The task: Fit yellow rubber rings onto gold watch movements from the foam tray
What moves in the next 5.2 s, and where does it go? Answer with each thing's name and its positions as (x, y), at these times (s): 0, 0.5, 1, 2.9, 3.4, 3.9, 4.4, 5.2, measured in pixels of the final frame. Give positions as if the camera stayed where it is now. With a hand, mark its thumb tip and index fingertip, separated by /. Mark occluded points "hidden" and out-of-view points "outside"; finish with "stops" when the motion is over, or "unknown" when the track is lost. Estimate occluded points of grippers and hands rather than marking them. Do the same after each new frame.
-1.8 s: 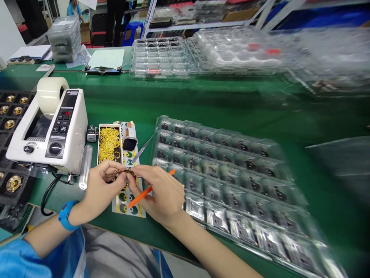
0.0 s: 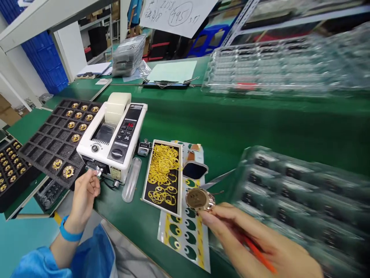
orange plastic stick: (257, 253) (241, 214) (240, 213) (257, 146) (366, 154) (304, 224) (218, 243) (212, 235)
rose-gold watch case with movement: (198, 199) (206, 205) (214, 207) (233, 156) (290, 136) stops
gold watch case with movement: (68, 171) (68, 171) (68, 171) (67, 172) (67, 167) (174, 173) (175, 175) (180, 184)
small strip of clear tape: (99, 171) (162, 207) hidden hidden hidden hidden hidden hidden
left hand: (93, 169)/(99, 179) (145, 183)/(142, 197) (192, 202)/(179, 212) (71, 174)/(74, 175) (67, 167)/(64, 170) (185, 180)/(180, 161) (177, 180)/(178, 162) (180, 188)/(187, 172)
right hand: (201, 215)/(201, 220) (217, 205)/(199, 214) (226, 208)/(208, 218) (238, 155)/(248, 165) (311, 147)/(315, 165) (281, 209)/(232, 206) (216, 239)/(182, 219) (208, 225)/(182, 207)

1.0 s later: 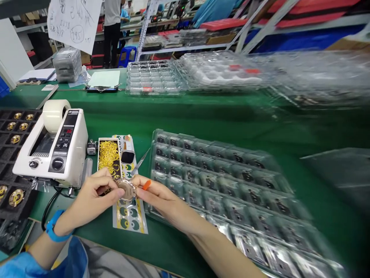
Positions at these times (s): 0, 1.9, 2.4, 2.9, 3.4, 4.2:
orange plastic stick: (145, 186) (150, 135) (184, 131) (166, 182) (139, 214) (137, 210)
rose-gold watch case with movement: (125, 191) (138, 146) (156, 128) stops
gold watch case with movement: (16, 198) (13, 203) (12, 196) (108, 170) (110, 171) (115, 176)
left hand: (122, 189)/(117, 201) (19, 203)/(24, 202) (11, 197)/(10, 201) (114, 173)/(113, 157) (111, 174)/(111, 158) (116, 180)/(119, 165)
right hand: (136, 187)/(134, 197) (144, 143)/(150, 148) (168, 131)/(172, 141) (155, 178)/(141, 182) (138, 213)/(119, 206) (134, 203)/(119, 195)

